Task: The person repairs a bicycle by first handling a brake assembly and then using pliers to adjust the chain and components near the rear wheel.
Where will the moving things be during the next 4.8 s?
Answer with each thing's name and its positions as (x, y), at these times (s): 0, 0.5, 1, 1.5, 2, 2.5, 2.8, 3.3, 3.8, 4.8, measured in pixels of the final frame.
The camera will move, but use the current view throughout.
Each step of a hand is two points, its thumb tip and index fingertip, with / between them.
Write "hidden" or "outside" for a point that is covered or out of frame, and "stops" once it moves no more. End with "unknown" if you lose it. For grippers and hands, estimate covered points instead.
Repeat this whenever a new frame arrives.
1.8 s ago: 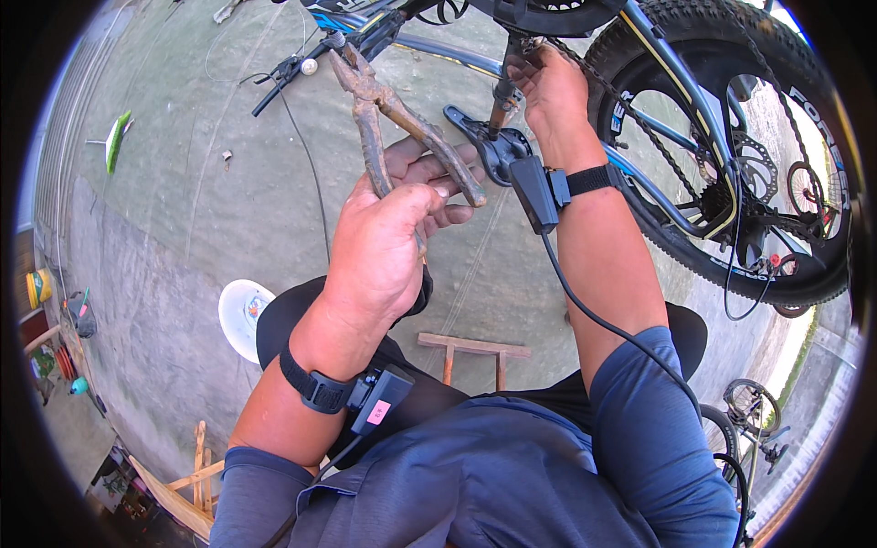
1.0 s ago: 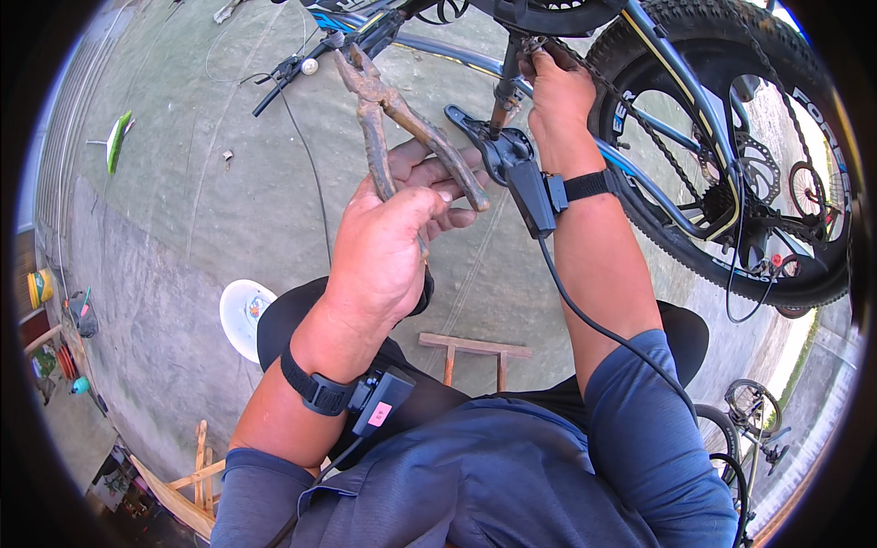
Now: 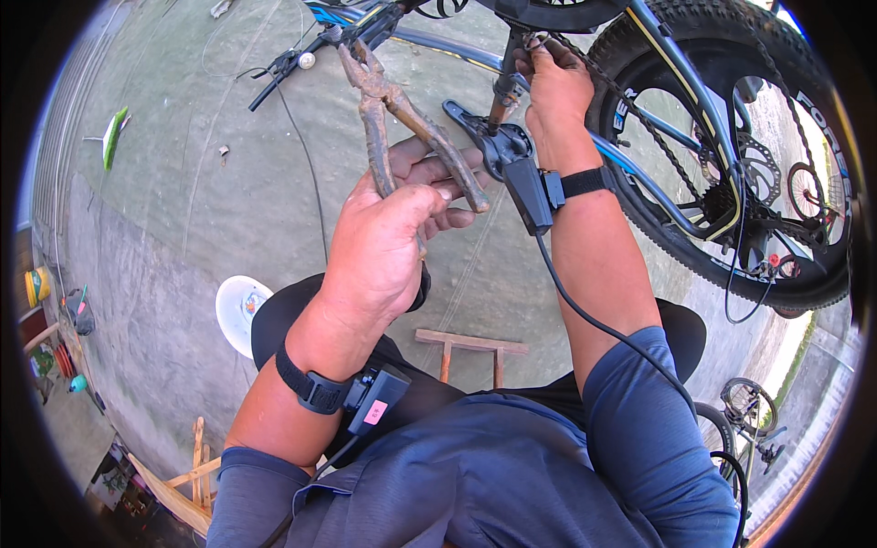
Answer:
rusty pliers: (393, 123) (393, 125) (394, 126) (397, 125) (400, 125) (405, 125) (406, 124) (409, 122) (415, 121) (423, 117)
right hand: (531, 42)/(532, 40) (538, 41)/(532, 43) (545, 39)/(529, 52) (548, 41)/(529, 48) (544, 41)/(530, 48) (546, 35)/(530, 48) (546, 36)/(529, 51) (549, 40)/(534, 47) (542, 54)/(536, 61) (539, 56)/(542, 57)

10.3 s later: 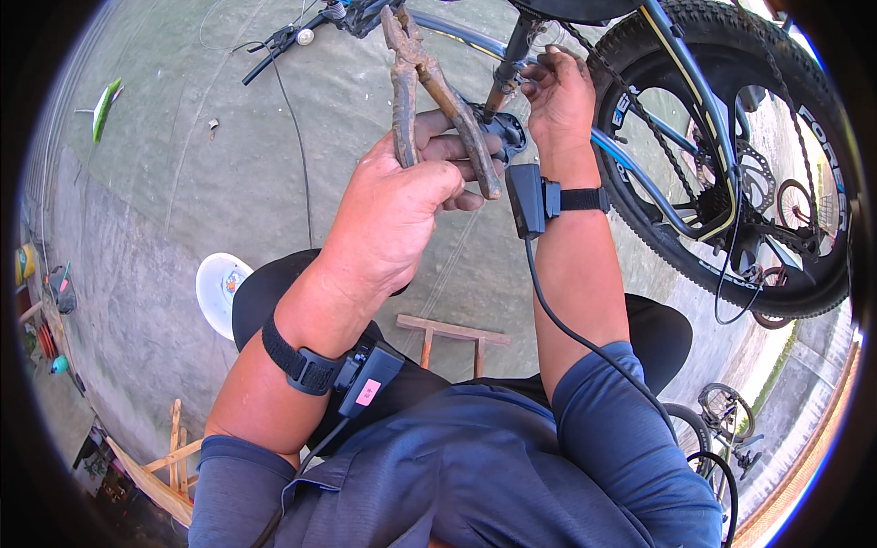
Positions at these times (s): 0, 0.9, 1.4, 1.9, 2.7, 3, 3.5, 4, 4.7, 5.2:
rusty pliers: (422, 94) (421, 91) (423, 93) (425, 94) (428, 96) (426, 96) (426, 93) (427, 92) (433, 93) (441, 92)
thin coiled metal wire: (550, 37) (553, 36) (551, 34) (553, 36) (554, 36) (554, 42) (555, 54) (555, 67) (559, 108) hidden
right hand: (556, 50)/(553, 50) (556, 54)/(554, 51) (538, 46)/(531, 47) (537, 44)/(535, 45) (568, 36)/(545, 35) (547, 80)/(539, 77) (534, 156)/(537, 159) (576, 59)/(567, 55) (577, 111)/(556, 99) (516, 173)/(513, 146)

